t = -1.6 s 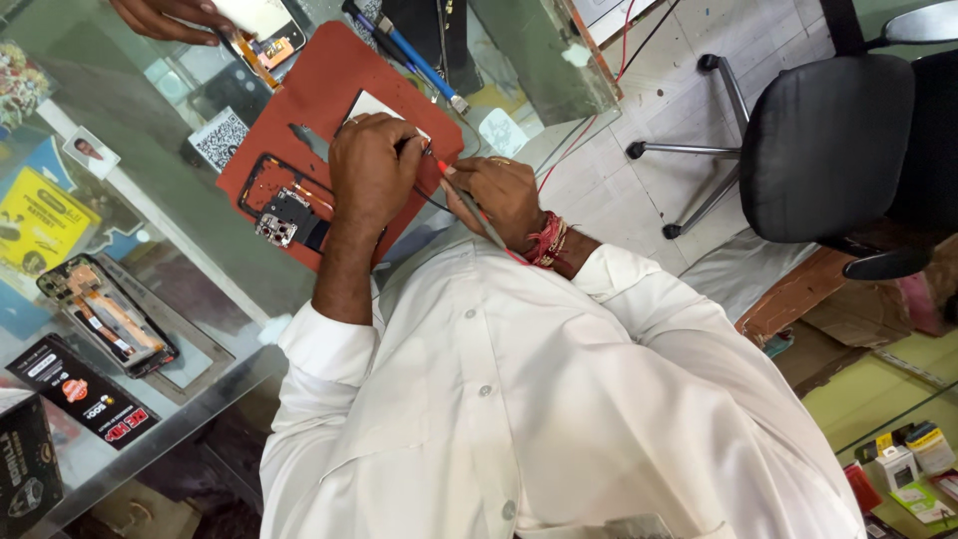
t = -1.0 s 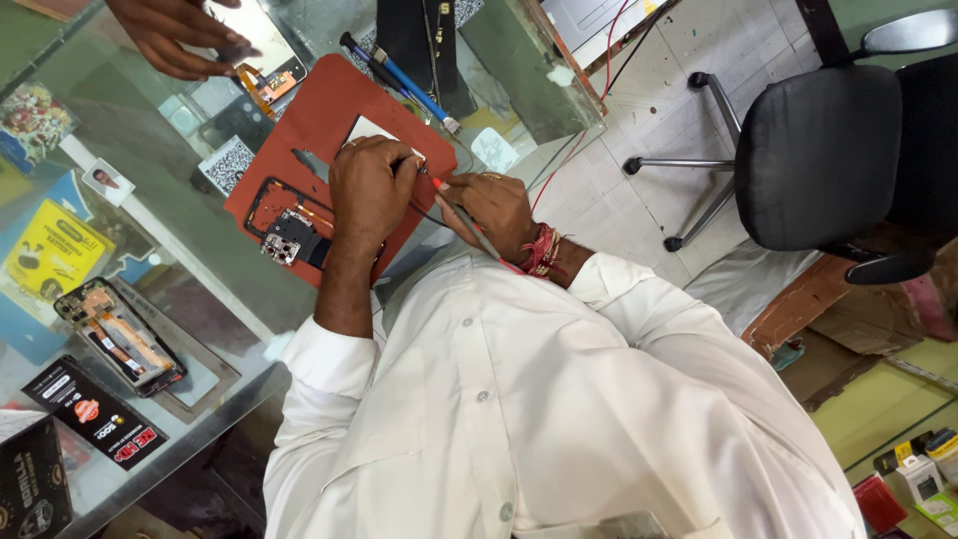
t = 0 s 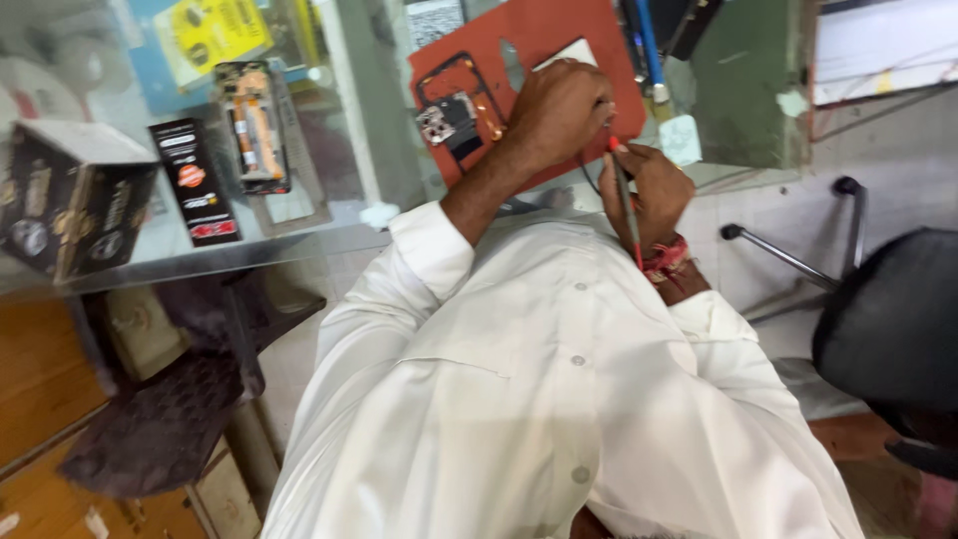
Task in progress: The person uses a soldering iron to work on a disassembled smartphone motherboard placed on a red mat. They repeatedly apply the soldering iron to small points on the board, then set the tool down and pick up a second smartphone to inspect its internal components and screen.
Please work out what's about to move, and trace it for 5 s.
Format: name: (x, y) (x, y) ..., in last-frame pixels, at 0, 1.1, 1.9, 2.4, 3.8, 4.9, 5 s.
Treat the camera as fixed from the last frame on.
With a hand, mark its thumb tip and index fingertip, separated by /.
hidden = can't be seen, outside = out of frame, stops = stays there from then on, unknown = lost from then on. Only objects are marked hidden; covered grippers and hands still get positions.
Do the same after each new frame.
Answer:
red-tipped test probe: (626, 195) (631, 192) (653, 191) (649, 193) (630, 191) stops
left hand: (609, 106)/(598, 108) (616, 109)/(605, 109) (630, 103)/(625, 100) (629, 104)/(622, 100) (616, 106)/(606, 106) stops
right hand: (606, 158)/(619, 152) (613, 159)/(627, 152) (637, 157)/(653, 153) (633, 157)/(651, 150) (614, 155)/(629, 148) stops

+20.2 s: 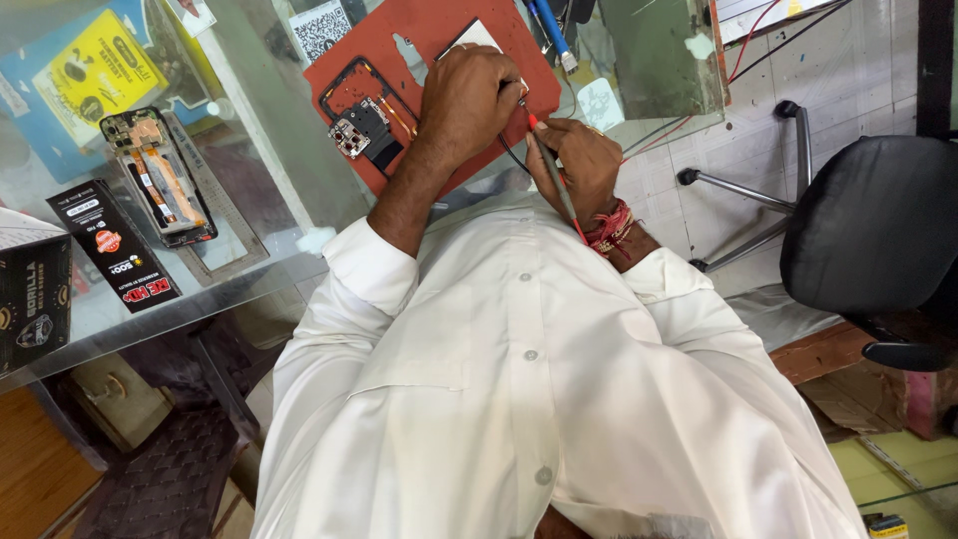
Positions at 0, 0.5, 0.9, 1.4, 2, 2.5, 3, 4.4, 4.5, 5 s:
white phone battery: (476, 37) (476, 37) (476, 37) (476, 37) (476, 37) (476, 37) (476, 37) (545, 44) (541, 43) (574, 30)
red-tipped test probe: (551, 169) (557, 171) (568, 168) (562, 168) (589, 151) (612, 183) hidden hidden hidden hidden
black test lead: (510, 153) (516, 155) (521, 150) (517, 148) (521, 167) (526, 180) hidden hidden hidden hidden
opened smartphone with orange flex cables: (159, 177) (159, 177) (159, 177) (159, 177) (159, 177) (159, 177) (159, 177) (249, 160) (246, 158) (269, 139)
left hand: (521, 83)/(512, 89) (526, 86)/(516, 87) (535, 86)/(525, 88) (529, 82)/(522, 84) (513, 91)/(506, 86) (540, 127)/(534, 121) (532, 191)/(531, 166) (277, 162)/(197, 148) (276, 166)/(203, 156) (300, 144)/(227, 130)
right hand: (528, 136)/(542, 128) (534, 139)/(545, 128) (544, 136)/(557, 129) (538, 136)/(550, 126) (561, 118)/(570, 106) (592, 169)/(595, 152) (616, 217)/(621, 206) (529, 63)/(536, 14) (533, 62)/(541, 10) (588, 44)/outside

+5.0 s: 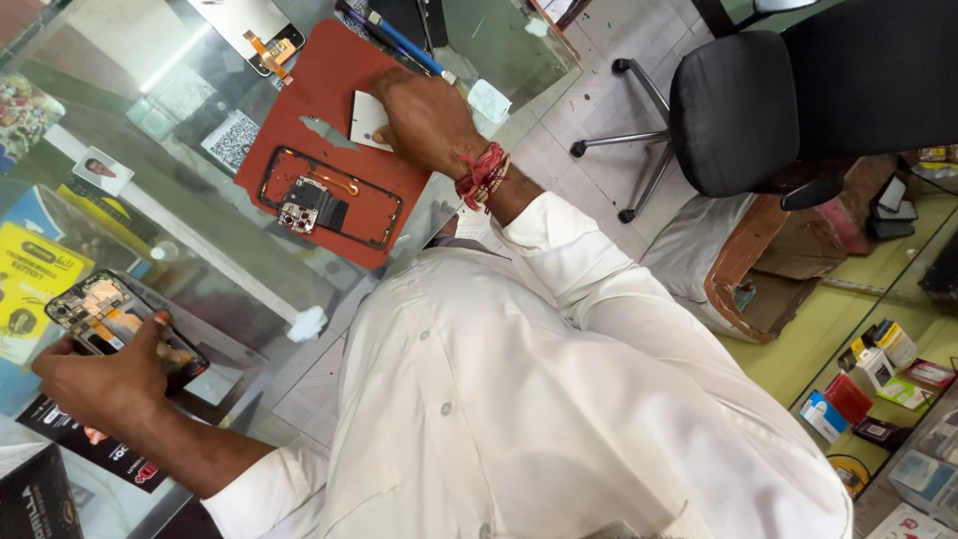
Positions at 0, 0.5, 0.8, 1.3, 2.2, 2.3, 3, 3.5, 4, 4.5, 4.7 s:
white phone battery: (373, 120) (372, 114) (363, 108) (369, 140) (318, 248) (312, 223) (303, 289) (313, 285) (304, 287) (300, 280) (303, 277)
opened smartphone with orange flex cables: (126, 329) (117, 348) (196, 298) (266, 287) (274, 296) (279, 292) (253, 290) (256, 294) (258, 294) (254, 284) (254, 284)
left hand: (159, 323)/(69, 346) (143, 336)/(89, 337) (182, 309)/(153, 298) (172, 310)/(241, 254) (151, 337)/(208, 251) (158, 331)/(227, 242) (146, 374)/(203, 253) (160, 383)/(208, 251) (174, 377)/(216, 252) (167, 361)/(202, 248) (167, 356)/(201, 252)
right hand: (381, 134)/(368, 87) (374, 113)/(381, 81) (353, 141)/(344, 101) (345, 172)/(328, 137) (305, 316)/(247, 253) (313, 290)/(248, 226) (276, 348)/(203, 305) (286, 341)/(217, 301) (287, 341)/(213, 304) (273, 340)/(207, 289) (280, 333)/(218, 293)

